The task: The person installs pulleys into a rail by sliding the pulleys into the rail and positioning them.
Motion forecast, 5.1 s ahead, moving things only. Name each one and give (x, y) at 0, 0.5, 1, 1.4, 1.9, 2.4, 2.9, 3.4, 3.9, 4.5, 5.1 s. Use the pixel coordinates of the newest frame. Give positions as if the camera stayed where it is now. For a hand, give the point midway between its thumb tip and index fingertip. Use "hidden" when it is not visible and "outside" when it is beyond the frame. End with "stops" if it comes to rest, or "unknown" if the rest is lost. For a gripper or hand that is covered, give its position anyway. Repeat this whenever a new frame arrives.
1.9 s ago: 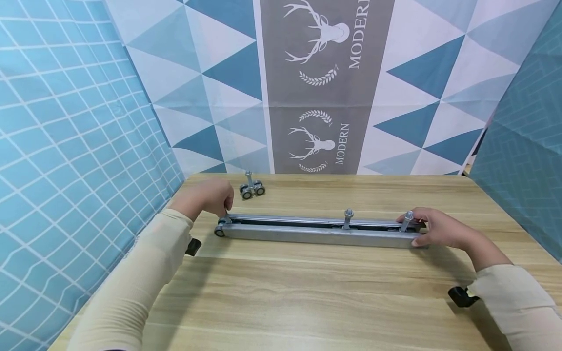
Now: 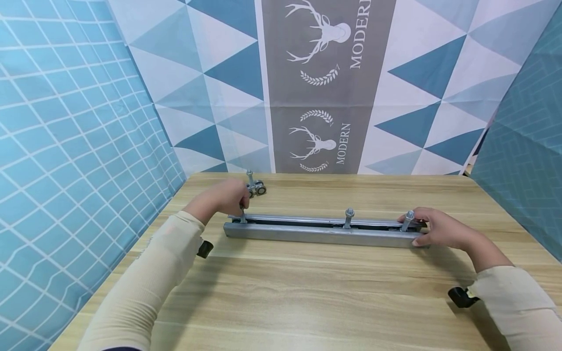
metal four-wheel pulley with bolt: (243, 219) (247, 220) (253, 220) (257, 220) (262, 220) (267, 220) (270, 221) (272, 221) (273, 221) (278, 221) (282, 221)
left hand: (229, 205) (235, 207) (241, 209) (246, 210) (251, 209) (259, 212) (265, 212) (267, 212) (269, 212) (275, 212) (278, 212)

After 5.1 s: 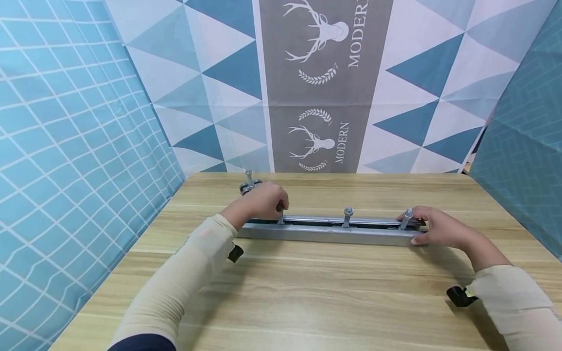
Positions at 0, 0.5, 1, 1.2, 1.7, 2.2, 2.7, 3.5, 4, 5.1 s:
left hand: (277, 211) (278, 212) (282, 213) (283, 212) (285, 213) (285, 213) (286, 213) (274, 200) (265, 190) (245, 173)

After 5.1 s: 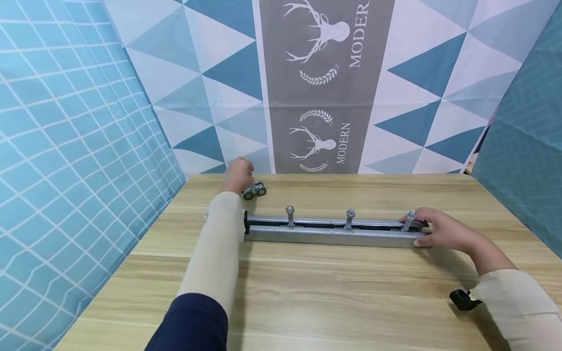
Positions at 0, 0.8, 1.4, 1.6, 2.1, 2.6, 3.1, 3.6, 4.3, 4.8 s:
metal four-wheel pulley with bolt: (254, 189) (255, 187) (243, 192) (238, 194) (223, 197) (214, 207) (209, 220) (212, 227) (214, 224) (220, 224)
left hand: (246, 175) (245, 176) (233, 181) (226, 182) (208, 183) (201, 194) (198, 207) (202, 215) (207, 212) (211, 212)

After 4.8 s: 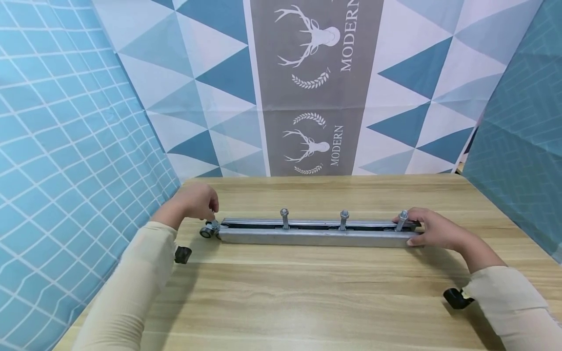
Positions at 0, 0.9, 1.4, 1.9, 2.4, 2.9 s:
metal four-wheel pulley with bolt: (212, 227) (224, 227) (229, 226) (234, 224) stops
left hand: (206, 216) (214, 217) (219, 218) (225, 218) stops

